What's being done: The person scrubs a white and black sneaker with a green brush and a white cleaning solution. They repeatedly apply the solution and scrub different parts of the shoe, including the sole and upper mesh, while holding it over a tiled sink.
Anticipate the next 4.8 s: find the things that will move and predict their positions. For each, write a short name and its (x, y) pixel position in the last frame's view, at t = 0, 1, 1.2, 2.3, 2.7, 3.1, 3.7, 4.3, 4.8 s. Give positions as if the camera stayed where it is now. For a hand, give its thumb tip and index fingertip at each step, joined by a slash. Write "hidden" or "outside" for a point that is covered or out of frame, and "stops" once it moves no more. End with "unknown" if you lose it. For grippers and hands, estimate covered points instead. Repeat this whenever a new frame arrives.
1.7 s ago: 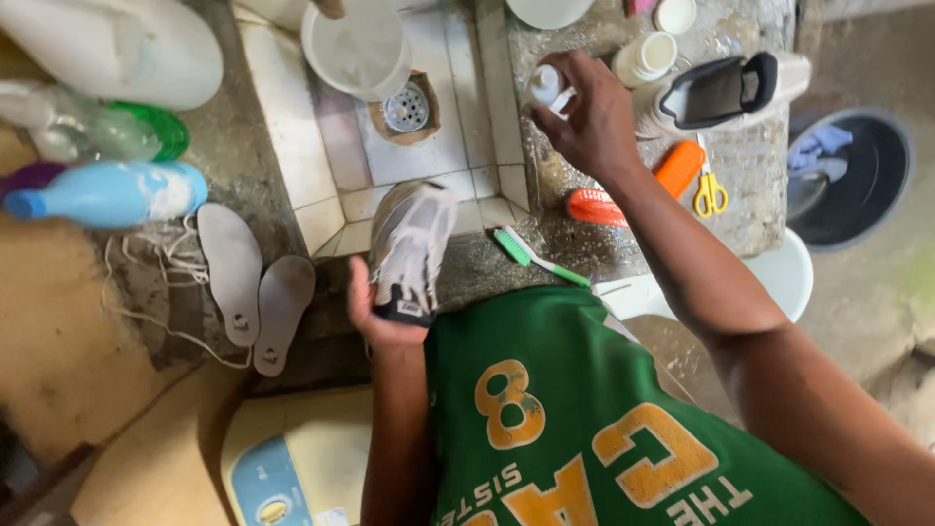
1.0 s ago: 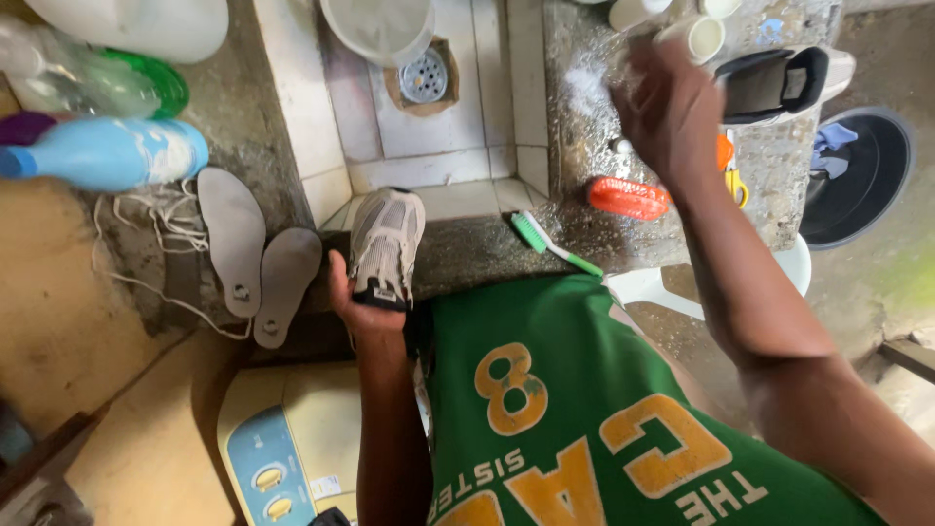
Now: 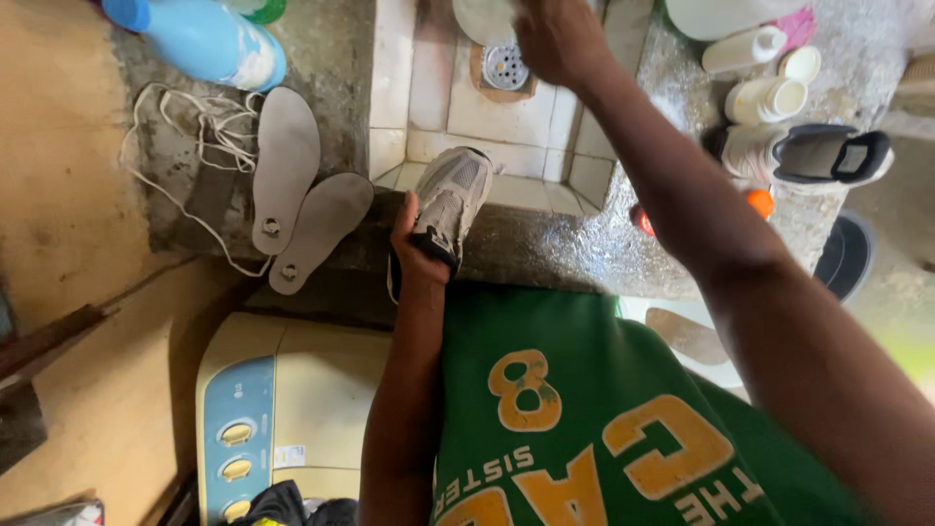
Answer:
white and black sneaker: (451, 205) (450, 198) (453, 194) (405, 222) (394, 195) (393, 171) (401, 142) (389, 156) (368, 141)
green and white brush: (545, 179) (489, 159) (489, 176) (521, 161) (520, 165) (543, 140) (473, 223) (498, 185) (507, 174)
left hand: (405, 195)/(435, 178) (403, 186)/(440, 165) (401, 183)/(441, 162) (467, 249)/(465, 233) (462, 218)/(456, 202) (458, 203)/(457, 184) (431, 167)/(461, 158) (429, 181)/(460, 184) (408, 172)/(445, 175)

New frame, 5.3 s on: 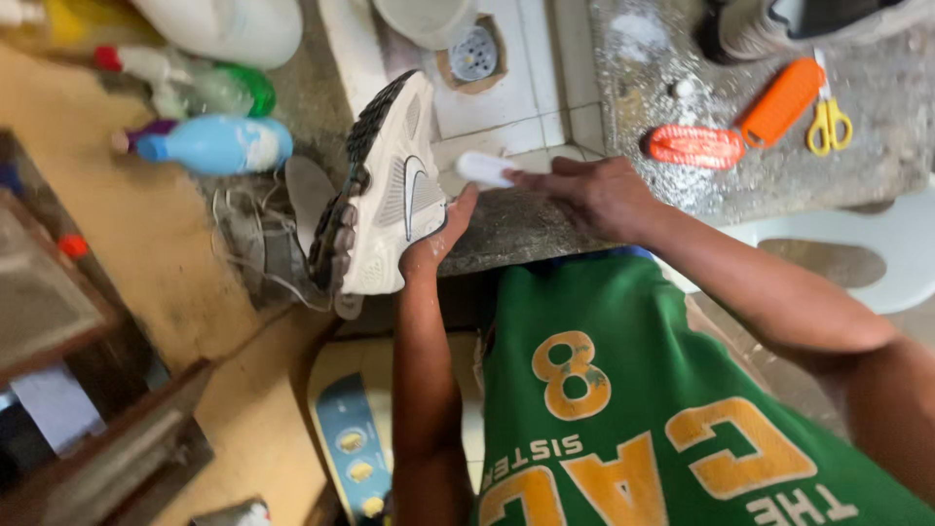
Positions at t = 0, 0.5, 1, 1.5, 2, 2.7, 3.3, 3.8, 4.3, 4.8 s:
white and black sneaker: (383, 187) (374, 169) (405, 173) (402, 193) (430, 204) (463, 187) (462, 188) (464, 188) (465, 195) (460, 197)
green and white brush: (504, 174) (528, 149) (417, 191) (443, 99) (456, 158) (491, 155) (464, 107) (483, 58) (508, 75) (528, 86)
left hand: (426, 191)/(447, 172) (342, 218)/(380, 182) (315, 252)/(369, 178) (326, 261)/(380, 187) (353, 263)/(409, 195) (399, 221)/(450, 172) (399, 217)/(455, 171) (397, 215)/(454, 172) (394, 220)/(455, 168) (386, 230)/(449, 178)
right hand: (547, 199)/(499, 174) (571, 187)/(527, 155) (491, 216)/(442, 190) (497, 150)/(456, 114) (515, 183)/(467, 162) (523, 196)/(500, 156) (500, 155)/(481, 115) (527, 107)/(509, 66) (532, 132)/(515, 92) (538, 122)/(536, 78)

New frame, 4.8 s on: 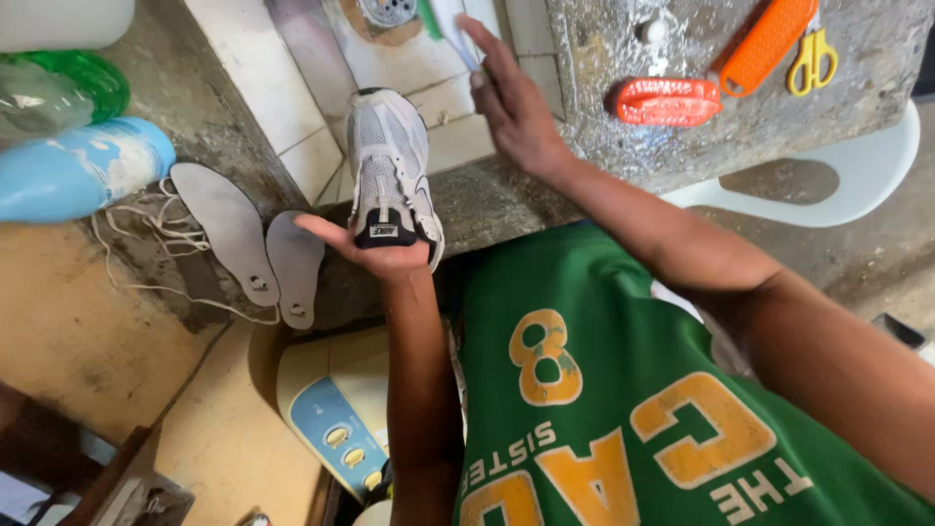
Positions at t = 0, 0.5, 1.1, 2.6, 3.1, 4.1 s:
white and black sneaker: (390, 172) (401, 195) (428, 203) (404, 140) (399, 114) (403, 183)
green and white brush: (456, 32) (504, 82) (508, 48) (589, 128) (504, 156) (641, 60)
left hand: (306, 220)/(374, 151) (305, 260)/(382, 167) (319, 283)/(413, 185) (337, 250)/(402, 152) (333, 215)/(394, 142) (296, 275)/(385, 192)
right hand: (473, 79)/(465, 21) (491, 144)/(513, 61) (469, 181)/(514, 22) (619, 196)/(606, 143) (573, 197)/(537, 148) (602, 136)/(656, 30)

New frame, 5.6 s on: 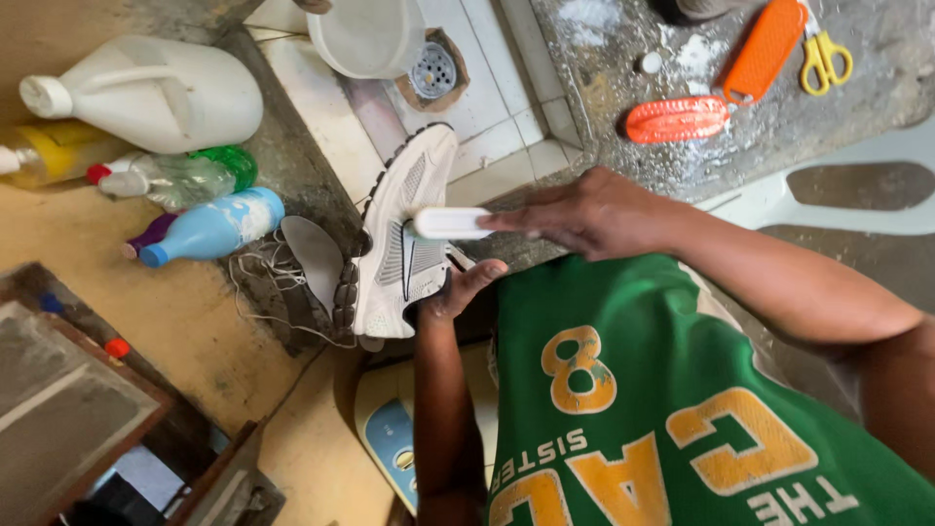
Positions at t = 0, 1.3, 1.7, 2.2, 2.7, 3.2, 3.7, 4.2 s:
white and black sneaker: (399, 234) (478, 300) (491, 255) (418, 293) (397, 252) (332, 259) (309, 253) (309, 262)
green and white brush: (470, 222) (505, 247) (542, 204) (532, 224) (517, 182) (550, 139) outside outside
left hand: (469, 253)/(490, 239) (508, 295)/(542, 283) (467, 279)/(482, 248) (352, 331)/(391, 279) (310, 273)/(366, 244) (246, 290)/(291, 264) (350, 294)/(319, 291) (497, 206)/(474, 178)
right hand: (544, 233)/(491, 220) (597, 252)/(547, 225) (606, 184)/(584, 157) (586, 204)/(571, 176) (572, 184)/(560, 149) (592, 158)/(585, 121) outside outside

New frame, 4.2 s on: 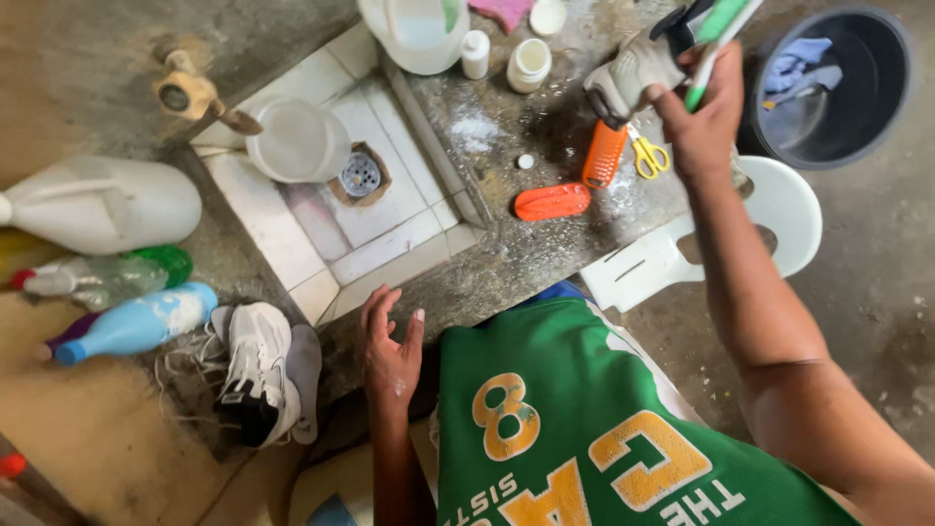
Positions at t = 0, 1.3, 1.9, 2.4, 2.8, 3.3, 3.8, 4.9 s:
white and black sneaker: (650, 66) (401, 290) (374, 323) (376, 337) (370, 314) (371, 314) (392, 304) (441, 246)
green and white brush: (716, 47) (393, 367) (467, 270) (472, 262) (508, 283) stops
small white squeeze bottle: (475, 54) hidden hidden hidden hidden hidden hidden (496, 162)
left hand: (417, 311)/(396, 289) (343, 327)/(388, 321) (288, 367)/(344, 304) (290, 386)/(342, 322) (276, 355)/(342, 296) (275, 356)/(339, 289) (282, 347)/(357, 279) (323, 280)/(410, 232)
right hand: (645, 88)/(683, 62) (411, 386)/(399, 370) (488, 280)/(483, 269) (501, 271)/(498, 259) (508, 251)/(512, 231) (483, 129)/(499, 80) (471, 80)/(471, 102) (484, 179)/(453, 191)

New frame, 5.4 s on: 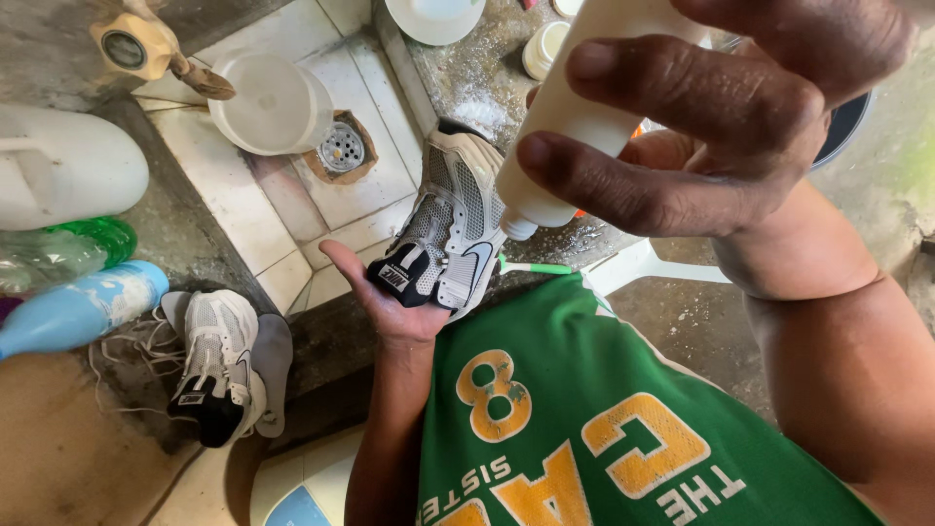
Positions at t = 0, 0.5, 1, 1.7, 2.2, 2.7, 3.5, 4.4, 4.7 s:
white and black sneaker: (450, 222) (415, 225) (419, 230) (420, 234) (449, 202) (453, 208) (425, 246) (372, 269) (368, 265)
small white squeeze bottle: (581, 110) (584, 120) (576, 102) (590, 75) (541, 112) (553, 99) (563, 87) (588, 96) (591, 87)
left hand: (332, 246)/(441, 198) (517, 291)/(463, 212) (530, 292)/(458, 222) (516, 301)/(457, 236) (358, 262)/(438, 199) (333, 235)/(443, 188) (310, 271)/(412, 215) (305, 292)/(346, 257) (302, 283)/(356, 251)
right hand: (582, 163)/(553, 168) (575, 182)/(535, 217) (588, 160)/(545, 182) (591, 114)/(605, 73) (554, 145)/(528, 136) (575, 122)/(530, 138) (523, 133)/(549, 66) (572, 119)/(607, 87) (553, 221)/(559, 211)

